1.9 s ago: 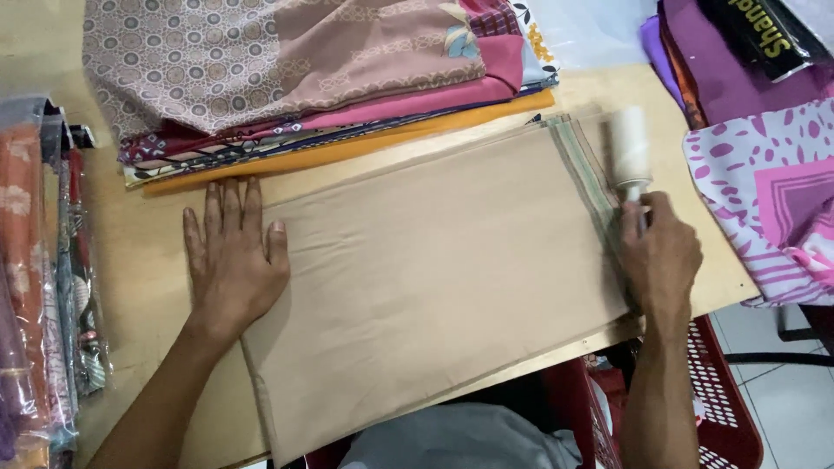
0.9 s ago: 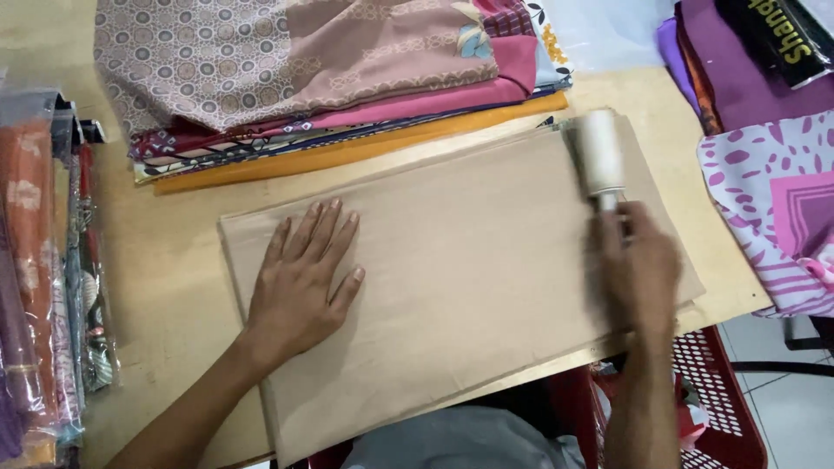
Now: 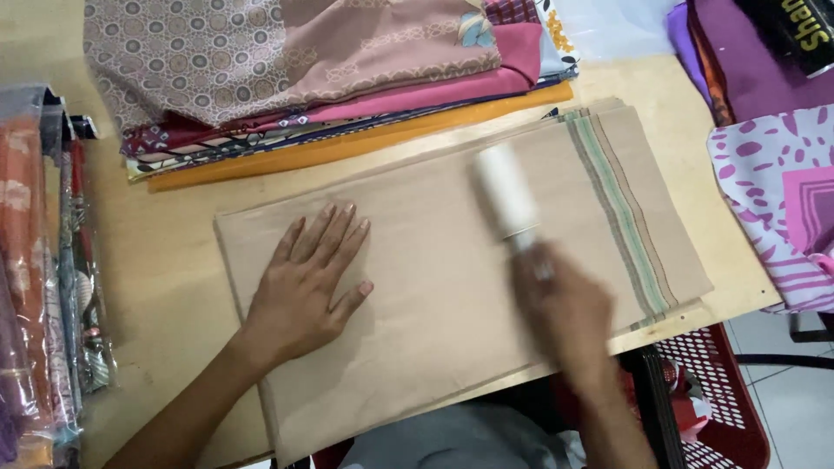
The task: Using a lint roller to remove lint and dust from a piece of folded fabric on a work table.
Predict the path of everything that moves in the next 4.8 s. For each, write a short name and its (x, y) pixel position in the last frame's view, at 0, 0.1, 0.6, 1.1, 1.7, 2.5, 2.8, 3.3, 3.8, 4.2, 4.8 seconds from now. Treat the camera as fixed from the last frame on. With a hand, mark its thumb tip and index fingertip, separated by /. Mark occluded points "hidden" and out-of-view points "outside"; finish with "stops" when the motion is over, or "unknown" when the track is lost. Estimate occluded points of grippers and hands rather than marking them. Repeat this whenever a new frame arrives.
white lint roller: (508, 195) (590, 171) (395, 326) (637, 208) (422, 328) (419, 382) (603, 268) (506, 308) (603, 270) (610, 256) (562, 224)
left hand: (368, 285)/(367, 222) (368, 286)/(366, 220) (337, 281)/(344, 216) (390, 319)/(399, 252) (390, 332)/(392, 250) (397, 342)/(409, 263) (418, 374)/(431, 287) (410, 349)/(415, 270) (398, 325)/(409, 260) (360, 270)/(344, 209) (333, 254)/(312, 199)
right hand: (518, 258)/(532, 271) (592, 231)/(606, 227) (448, 397)/(445, 360) (646, 269)/(649, 268) (468, 386)/(476, 355) (463, 438)/(459, 408) (609, 334)/(623, 323) (539, 389)/(537, 383) (614, 336)/(620, 322) (614, 328)/(624, 311) (566, 286)/(571, 299)

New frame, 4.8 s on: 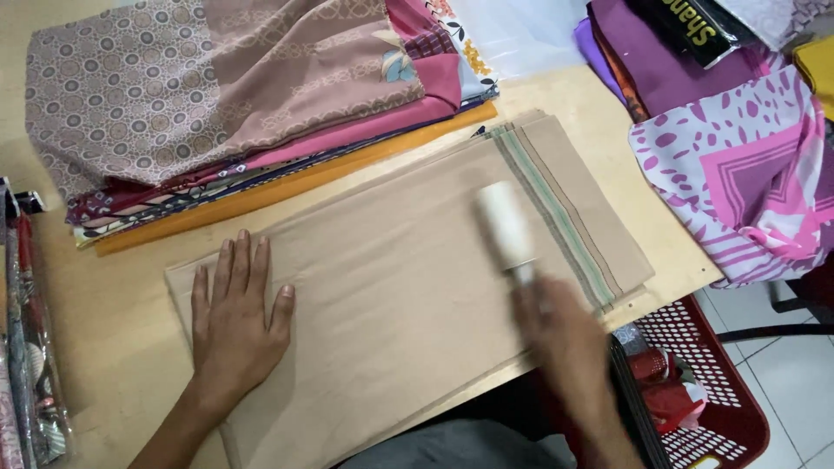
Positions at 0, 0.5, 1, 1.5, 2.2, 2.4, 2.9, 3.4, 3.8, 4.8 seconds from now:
white lint roller: (508, 231) (416, 234) (286, 279) (287, 460) (264, 437) outside (327, 376) (590, 248) (528, 266) (432, 358)
left hand: (288, 289)/(263, 239) (251, 267)/(218, 231) (206, 240)/(186, 257) (198, 237)/(176, 248) (196, 234)/(177, 251) (194, 233)/(177, 250) (233, 294)/(234, 273) (345, 337)/(330, 275) (318, 306)/(291, 249) (299, 296)/(272, 243)
right hand: (518, 289)/(529, 301) (446, 299)/(452, 281) (356, 300)/(349, 286) (370, 441)/(338, 424) (366, 411)/(316, 399) outside/(320, 467) (365, 443)/(366, 397) (590, 312)/(597, 319) (543, 351)/(546, 329) (494, 414)/(485, 389)

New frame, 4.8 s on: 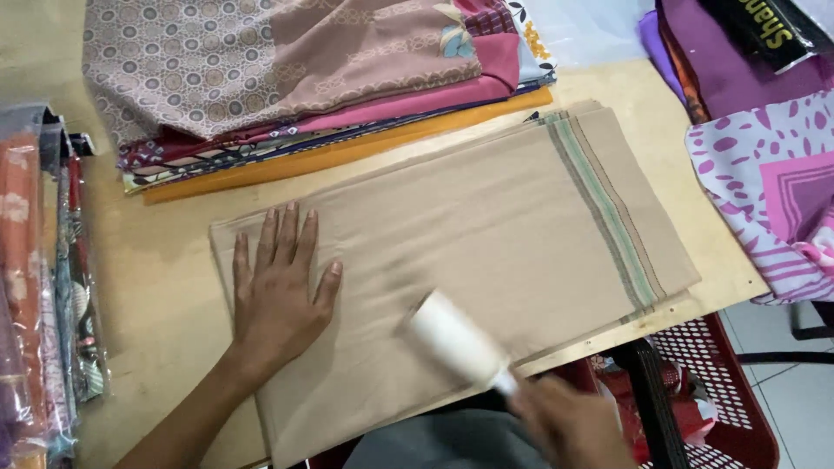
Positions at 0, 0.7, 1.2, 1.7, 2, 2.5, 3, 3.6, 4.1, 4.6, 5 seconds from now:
white lint roller: (459, 343) (547, 222) (575, 189) (410, 277) (395, 288) (659, 185) (442, 212) (424, 224) (580, 150) (418, 263) (517, 185)
left hand: (336, 265)/(313, 210) (335, 266)/(311, 209) (327, 261)/(308, 214) (348, 305)/(338, 227) (371, 307)/(363, 236) (354, 284)/(342, 224) (321, 254)/(307, 208) (319, 254)/(303, 207) stops
right hand: (519, 405)/(511, 379) (563, 303)/(567, 308) (580, 270)/(588, 270) (467, 362)/(458, 346) (439, 352)/(434, 318) (661, 245)/(661, 243) (487, 289)/(488, 261) (482, 302)/(473, 284) (596, 210)/(599, 197) (470, 343)/(463, 304) (528, 244)/(543, 256)

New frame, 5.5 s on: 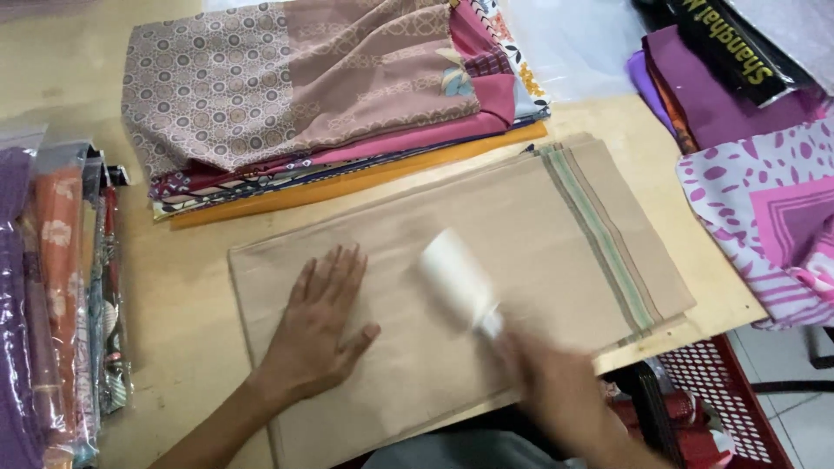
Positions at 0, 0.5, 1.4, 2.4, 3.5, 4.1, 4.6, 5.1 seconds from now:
white lint roller: (460, 279) (652, 215) (677, 266) (540, 266) (415, 287) (598, 156) (429, 286) (632, 165)
left hand: (377, 324)/(365, 256) (384, 337)/(380, 266) (457, 382)/(469, 297) (456, 411)/(484, 339) (399, 282)/(395, 226) (393, 270)/(378, 221) (380, 267)/(371, 216) (379, 267)/(371, 218)
right hand: (504, 353)/(502, 329) (656, 271)/(666, 263) (682, 328)/(687, 316) (564, 342)/(574, 308) (455, 345)/(451, 314) (607, 207)/(615, 201) (473, 341)/(470, 311) (641, 216)/(652, 235)

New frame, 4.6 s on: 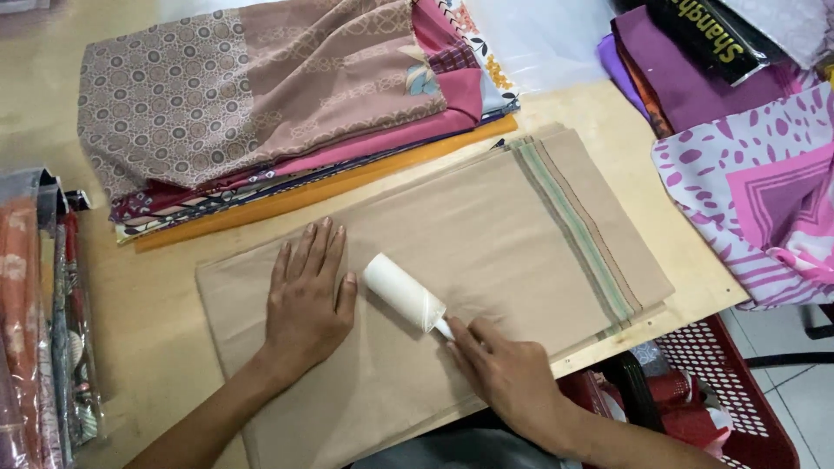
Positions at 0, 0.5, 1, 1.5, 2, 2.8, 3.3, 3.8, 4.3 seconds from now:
white lint roller: (405, 294) (605, 157) (419, 335) (592, 217) (621, 239) (626, 276) (430, 310) (613, 186) (394, 292)
left hand: (354, 278)/(341, 227) (353, 278)/(342, 229) (353, 279)/(344, 233) (387, 310)/(380, 258) (420, 367)/(418, 289) (420, 364)/(414, 286) (345, 271)/(336, 222) (336, 268)/(330, 226) (337, 269)/(332, 228)
right hand: (453, 347)/(448, 317) (617, 208)/(629, 226) (467, 389)/(464, 357) (604, 286)/(612, 272) (633, 299)/(638, 283) (628, 341)/(639, 323) (483, 383)/(477, 338) (618, 252)/(628, 242) (454, 352)/(448, 330)

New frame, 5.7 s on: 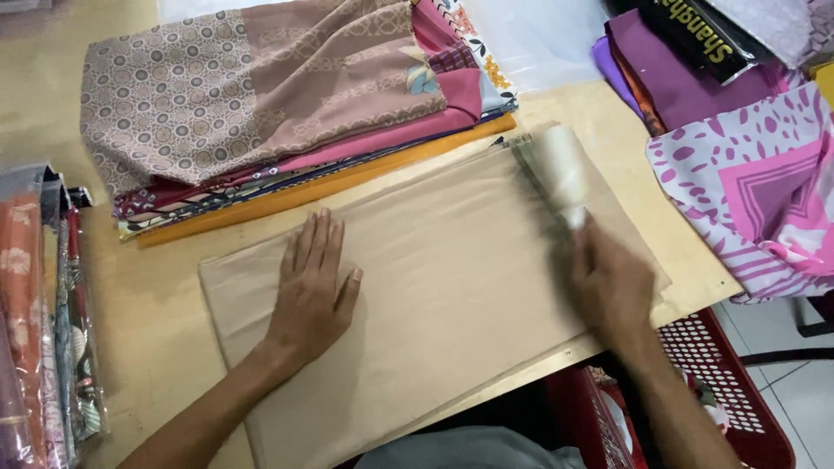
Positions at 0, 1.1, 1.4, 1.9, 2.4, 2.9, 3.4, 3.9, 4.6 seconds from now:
white lint roller: (564, 171) (527, 185) (478, 230) (512, 222) (591, 218) (463, 344) (552, 265) (606, 247) (408, 307)
left hand: (358, 273)/(342, 221) (375, 290)/(363, 235) (370, 287)/(358, 234) (366, 287)/(355, 235) (417, 356)/(422, 287) (396, 314)/(387, 257) (395, 317)/(387, 262) (387, 316)/(384, 263) (304, 260)/(303, 220)
right hand: (574, 236)/(577, 235) (556, 249)/(568, 275) (511, 285)/(517, 283) (545, 294)/(544, 278) (608, 276)/(620, 258) (509, 401)/(504, 362) (577, 339)/(585, 309) (622, 311)/(624, 309) (441, 372)/(447, 338)

